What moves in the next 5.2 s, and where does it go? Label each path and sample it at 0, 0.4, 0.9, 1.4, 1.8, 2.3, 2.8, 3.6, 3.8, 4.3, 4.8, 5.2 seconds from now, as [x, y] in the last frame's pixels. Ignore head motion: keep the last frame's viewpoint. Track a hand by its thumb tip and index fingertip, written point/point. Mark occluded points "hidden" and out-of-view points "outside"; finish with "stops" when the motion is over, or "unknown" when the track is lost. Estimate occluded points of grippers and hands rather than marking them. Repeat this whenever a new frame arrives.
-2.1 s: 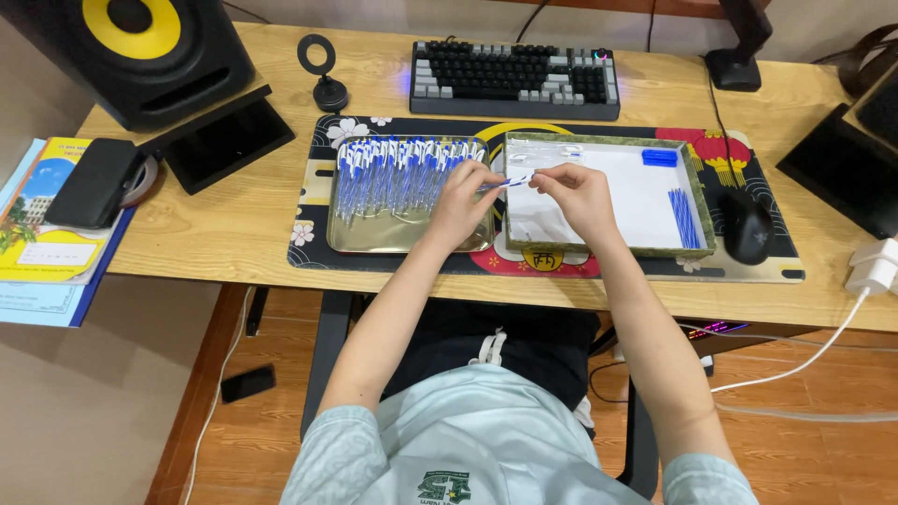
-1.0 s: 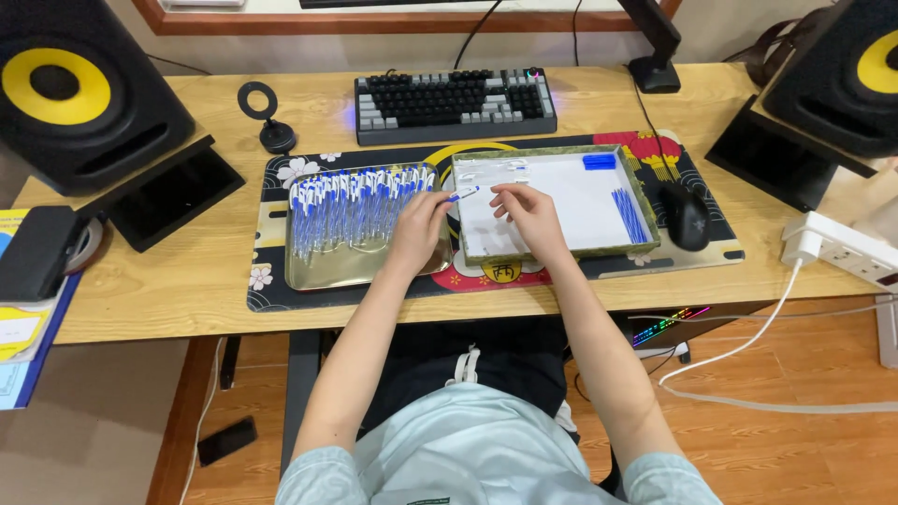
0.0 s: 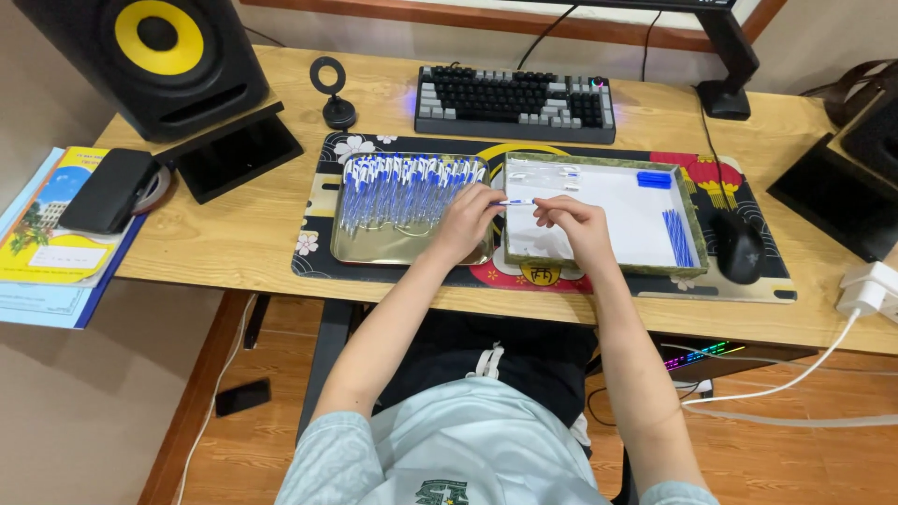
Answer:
blue and white clear pen: [508, 203] [484, 178] [430, 174] hidden hidden hidden hidden hidden hidden hidden hidden hidden
clear pen barrel with white clip: hidden hidden hidden hidden hidden hidden hidden [537, 147] [523, 176] [524, 182] [516, 192] [520, 184]
left hand: [504, 207]/[506, 200] [485, 186]/[485, 181] [445, 183]/[440, 176] [475, 192]/[478, 186] [485, 194]/[483, 188] [521, 180]/[523, 176] [519, 172]/[529, 170] [515, 187]/[521, 166] [504, 206]/[511, 189] stops
right hand: [552, 212]/[534, 201] [577, 200]/[562, 188] [576, 201]/[560, 190] [574, 201]/[559, 190] [575, 203]/[558, 191] [573, 200]/[558, 191] [574, 203]/[559, 192] [562, 208]/[545, 200] [539, 220]/[530, 209] [522, 254]/[516, 238] [516, 249]/[515, 228] [517, 243]/[515, 233]

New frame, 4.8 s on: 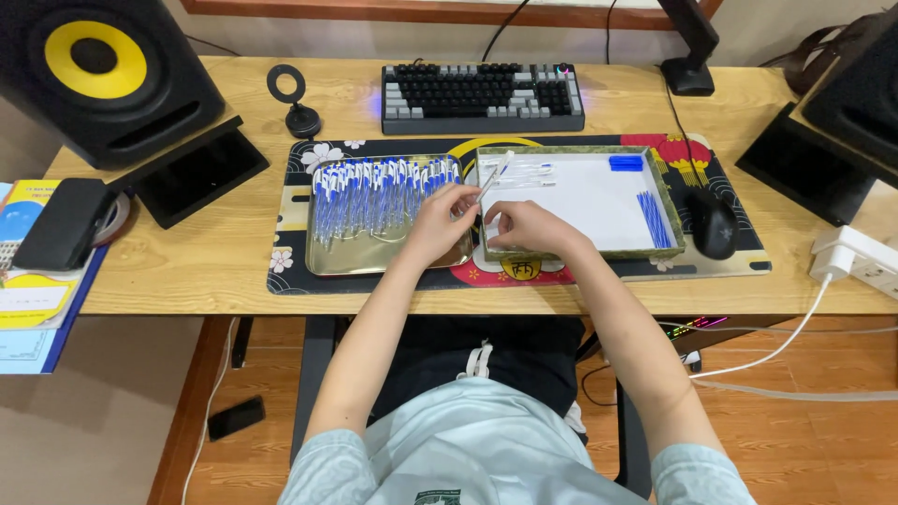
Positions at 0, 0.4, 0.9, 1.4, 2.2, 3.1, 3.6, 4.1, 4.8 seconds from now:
clear pen barrel with white clip: [484, 188] [487, 180] [472, 164] [475, 184] [485, 190] [477, 203] stops
left hand: [477, 210]/[481, 193] [473, 208]/[479, 192] [462, 197]/[468, 176] [474, 196]/[474, 182] [472, 202]/[477, 193] stops
right hand: [489, 245]/[487, 225] [490, 240]/[488, 230] [503, 239]/[503, 235] [517, 223]/[509, 210] [515, 186]/[515, 174] [497, 186]/[498, 175] [496, 192]/[493, 180] [499, 198]/[496, 184] [642, 212]/[653, 208]

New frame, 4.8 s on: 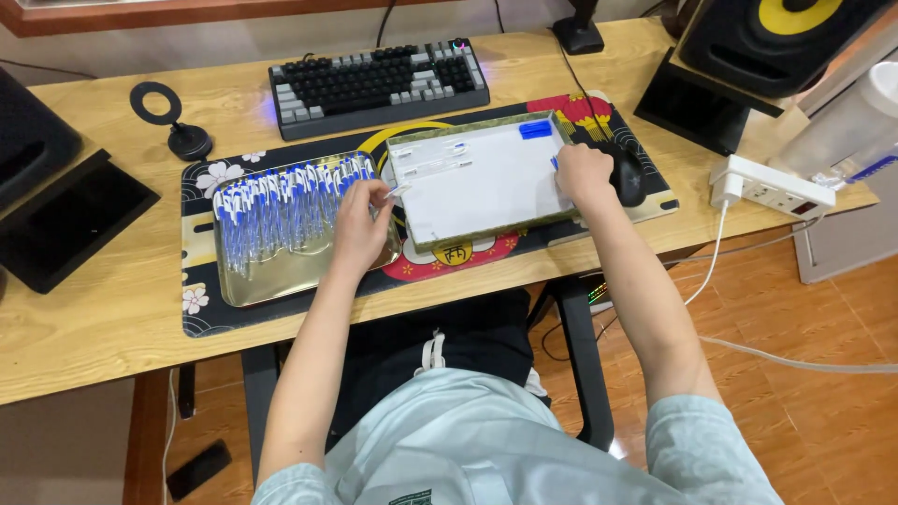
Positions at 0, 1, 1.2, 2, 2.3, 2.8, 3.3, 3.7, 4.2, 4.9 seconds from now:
thin blue ink refill: hidden [493, 141] [451, 162] [454, 149] [443, 159] [416, 178] hidden hidden hidden hidden
right hand: [559, 175]/[569, 169] [499, 159]/[499, 149] [461, 177]/[450, 163] [458, 144]/[461, 135] [449, 149]/[455, 146] [417, 187]/[418, 173] [523, 156]/[527, 151] [534, 145]/[536, 139] [540, 139]/[539, 139] [488, 148]/[486, 133]

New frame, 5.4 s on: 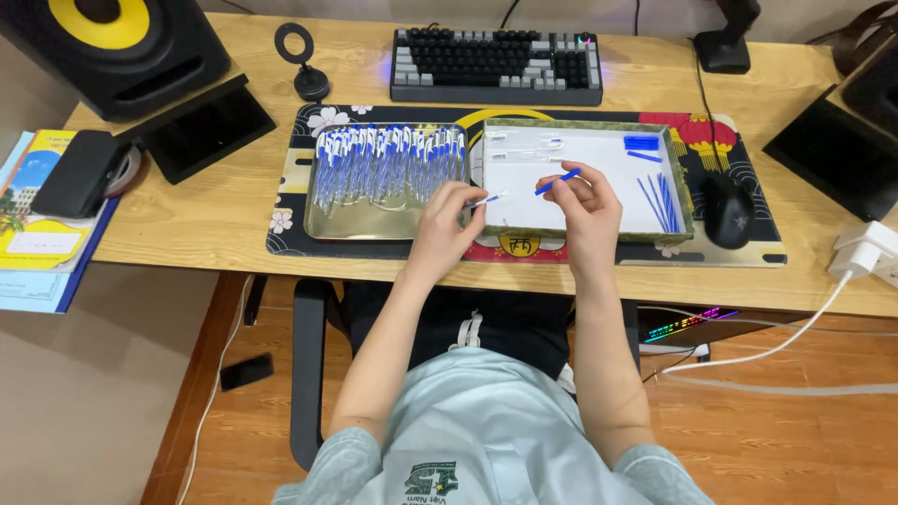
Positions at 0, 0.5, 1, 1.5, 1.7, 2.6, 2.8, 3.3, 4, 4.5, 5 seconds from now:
clear pen barrel with white clip: [478, 203] [492, 218] [489, 219] [498, 219] [499, 219] [494, 218] [498, 217] [509, 217] [512, 229] [427, 161] [414, 145]
blue pen plunger piece: [558, 181] [541, 199] [540, 201] [538, 203] [539, 202] [510, 213] hidden hidden hidden hidden hidden
left hand: [483, 205]/[487, 195] [487, 226]/[494, 213] [486, 226]/[490, 212] [487, 226]/[494, 214] [489, 226]/[496, 214] [487, 224]/[492, 215] [489, 225]/[496, 215] [493, 225]/[503, 214] [497, 233]/[508, 225] [421, 177]/[423, 162] [420, 162]/[426, 156]
right hand: [556, 181]/[559, 164] [539, 199]/[539, 190] [539, 201]/[540, 193] [534, 203]/[533, 193] [534, 205]/[543, 187] [513, 212]/[515, 198] [515, 215]/[518, 200] [548, 212]/[537, 194] [542, 221]/[523, 215] [571, 215]/[554, 208] [567, 218]/[552, 213]

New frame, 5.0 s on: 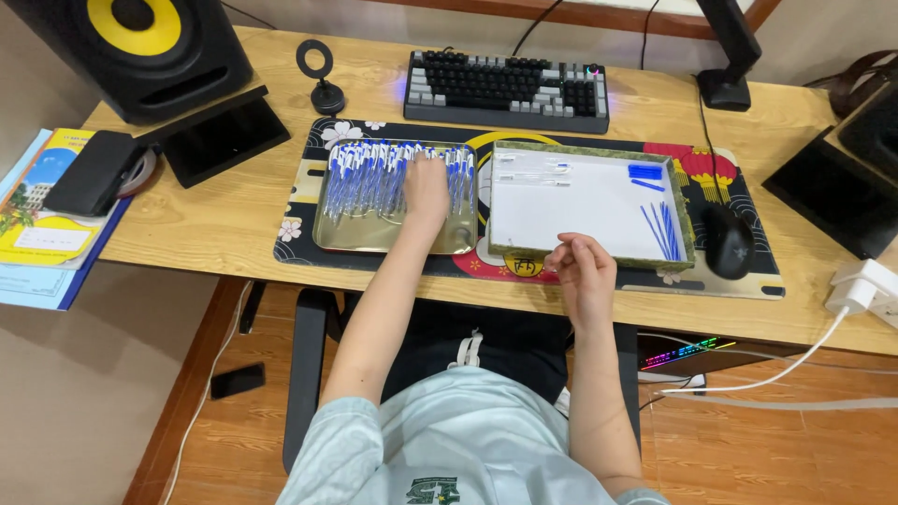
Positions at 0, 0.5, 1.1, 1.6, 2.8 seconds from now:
clear pen barrel with white clip: [535, 181] [535, 181] [545, 181] [548, 181] [500, 236]
left hand: [433, 181]/[439, 175] [533, 192]/[531, 195] [520, 187]/[526, 190] [529, 195]/[531, 188] [488, 256]/[492, 243]
right hand: [576, 243]/[561, 237] [598, 243]/[581, 237] [604, 243]/[587, 237] [726, 226]/[743, 210] [708, 249]/[721, 227]

